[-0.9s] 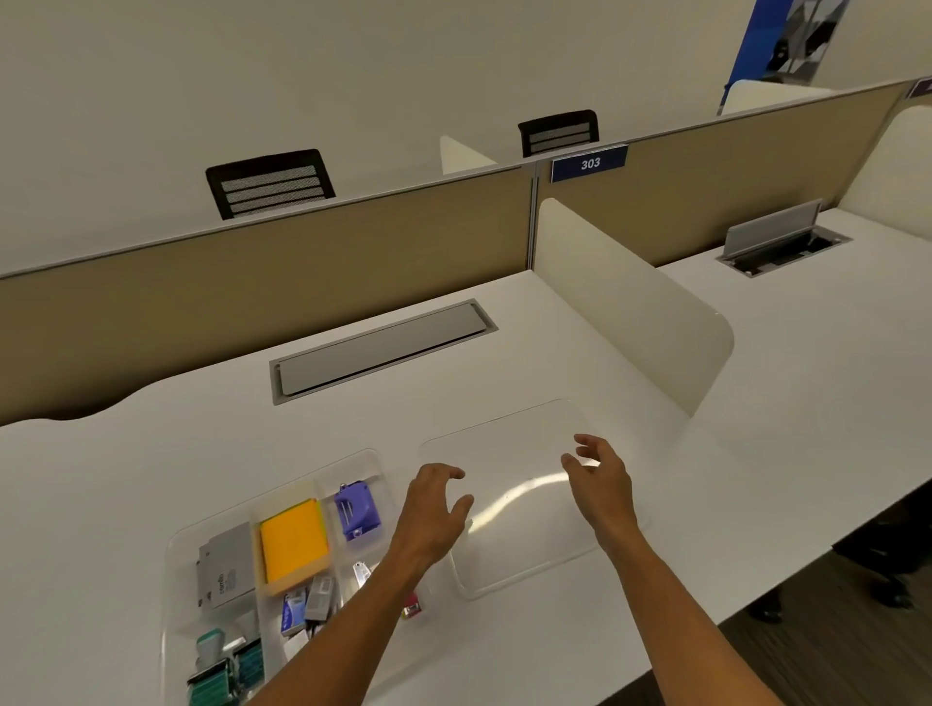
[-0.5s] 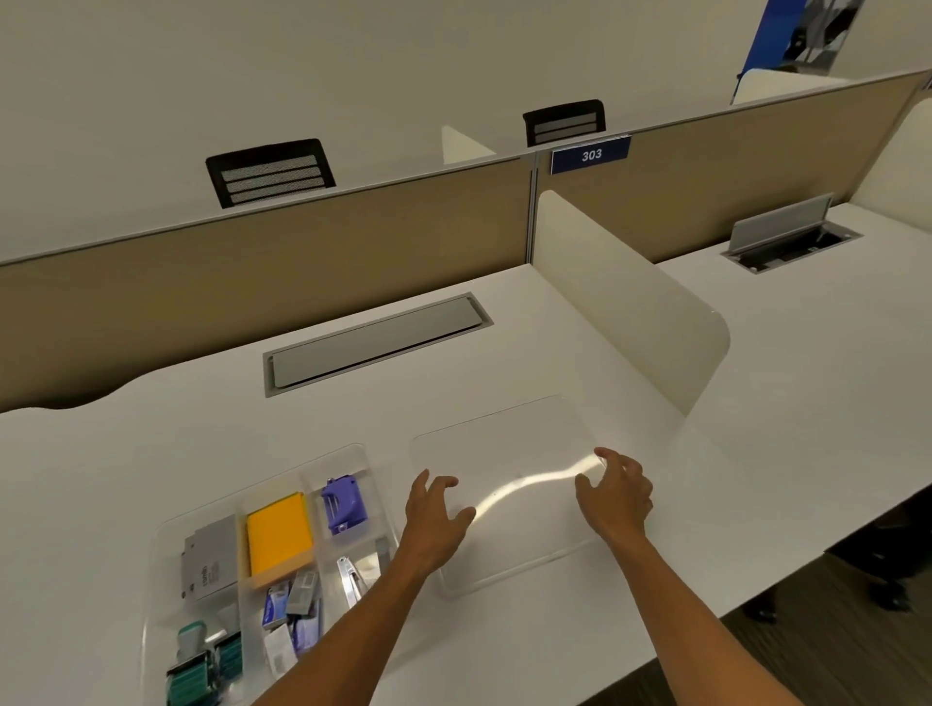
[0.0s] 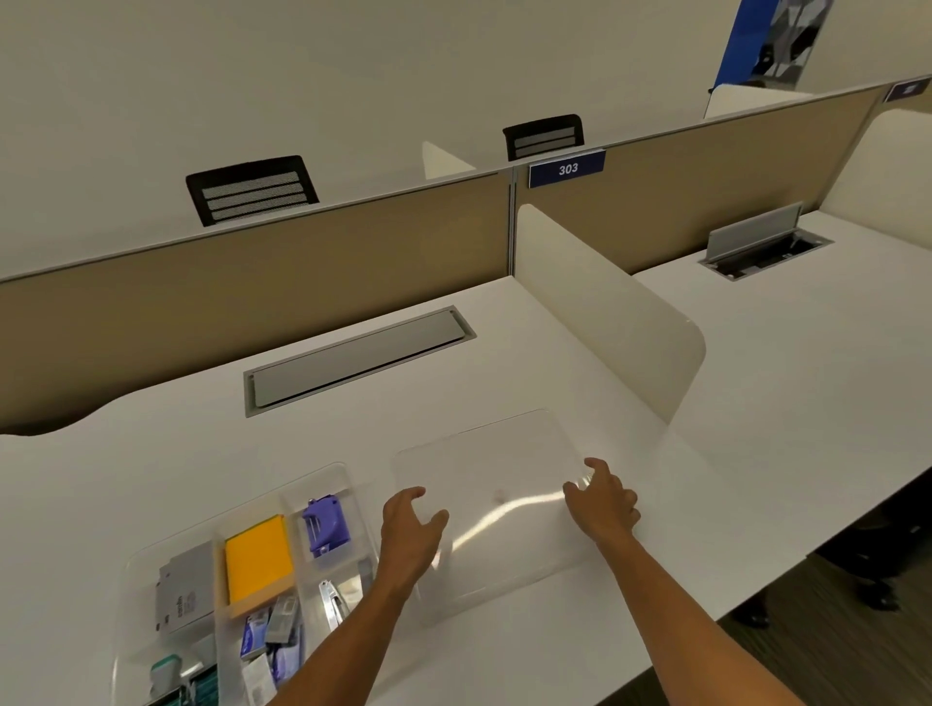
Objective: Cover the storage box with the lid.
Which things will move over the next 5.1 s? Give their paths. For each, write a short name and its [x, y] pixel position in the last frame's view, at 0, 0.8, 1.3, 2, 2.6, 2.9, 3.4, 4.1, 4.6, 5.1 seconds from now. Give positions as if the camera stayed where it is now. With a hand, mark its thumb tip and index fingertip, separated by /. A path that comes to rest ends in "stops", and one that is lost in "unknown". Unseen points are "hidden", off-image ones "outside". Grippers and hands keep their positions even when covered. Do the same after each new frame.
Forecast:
clear plastic lid: [497, 507] [480, 442] [378, 416] [241, 483] [245, 593] [256, 606] [266, 613] [257, 595] stops
left hand: [443, 510]/[423, 489] [369, 433]/[366, 410] [244, 437]/[247, 405] [32, 503]/[63, 470] [104, 607]/[99, 563] [111, 629]/[97, 594] [122, 633]/[110, 607] [126, 606]/[124, 585] [116, 658]/[121, 651] [126, 671]/outside
right hand: [569, 486]/[587, 465] [578, 429]/[580, 425] [537, 384]/[492, 398] [361, 431]/[356, 383] [338, 536]/[347, 461] [332, 540]/[351, 469] [336, 546]/[364, 485] [327, 519]/[340, 479] [366, 536]/[387, 511] [368, 552]/[388, 564]

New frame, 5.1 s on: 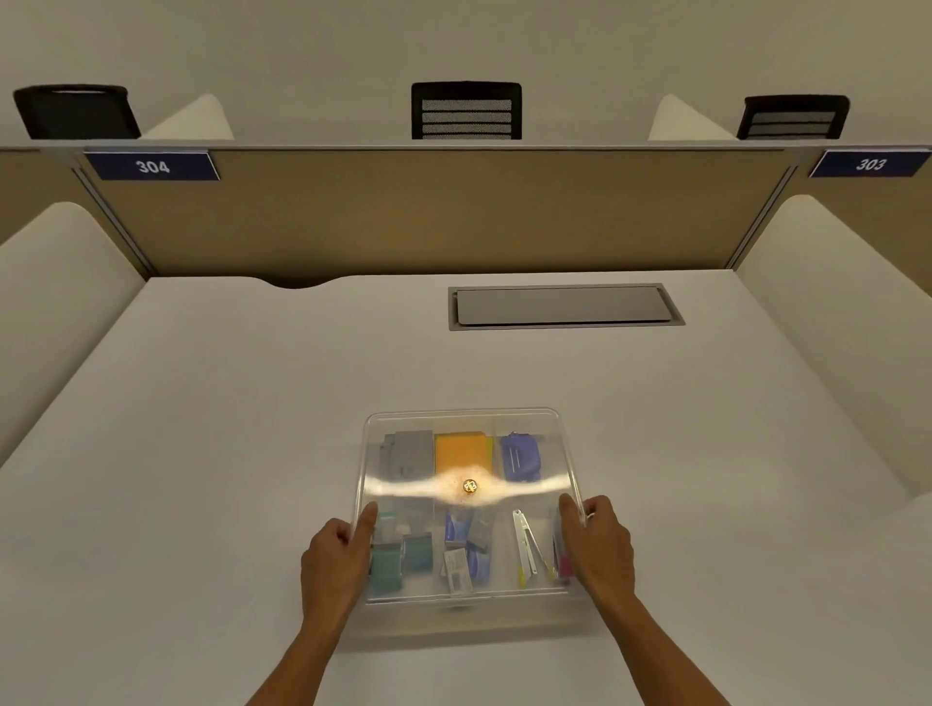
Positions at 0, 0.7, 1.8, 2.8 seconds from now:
left hand: [368, 510]/[358, 550] [376, 507]/[373, 547] [428, 470]/[403, 428] [431, 468]/[406, 426]
right hand: [568, 497]/[578, 515] [569, 495]/[571, 534] [499, 483]/[540, 428] [495, 482]/[538, 424]

